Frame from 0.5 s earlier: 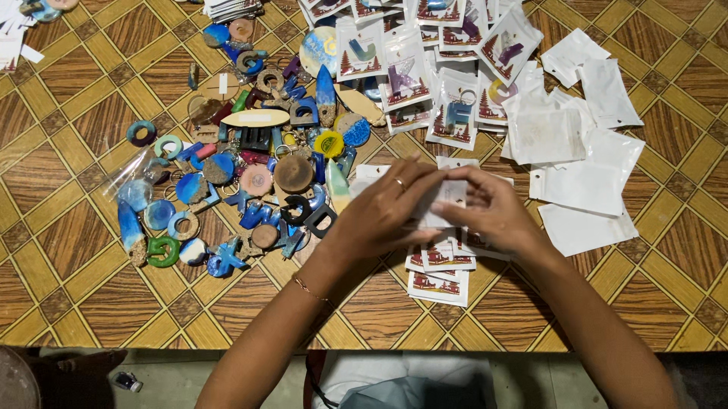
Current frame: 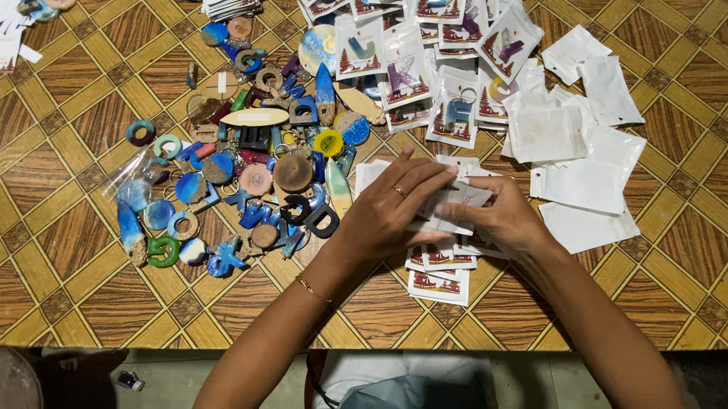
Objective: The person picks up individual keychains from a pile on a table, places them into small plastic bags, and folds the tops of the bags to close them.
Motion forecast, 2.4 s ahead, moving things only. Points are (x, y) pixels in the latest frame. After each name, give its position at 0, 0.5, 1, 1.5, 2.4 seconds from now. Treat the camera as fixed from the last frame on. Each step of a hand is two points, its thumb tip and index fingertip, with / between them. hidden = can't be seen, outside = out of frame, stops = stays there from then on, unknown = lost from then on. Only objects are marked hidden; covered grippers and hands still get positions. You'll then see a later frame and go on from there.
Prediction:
small clear-front plastic bag: (453, 204) (452, 210) (458, 212) (464, 204) (440, 214)
empty white zip bag: (547, 134) (547, 134) (547, 134) (547, 134) (497, 166)
left hand: (457, 243)/(452, 171) (459, 240)/(461, 180) (464, 240)/(465, 183) (468, 235)/(452, 165) (429, 183)/(429, 146)
right hand: (446, 218)/(442, 195) (450, 220)/(449, 201) (446, 228)/(449, 206) (538, 186)/(540, 155) (518, 148)/(521, 147)

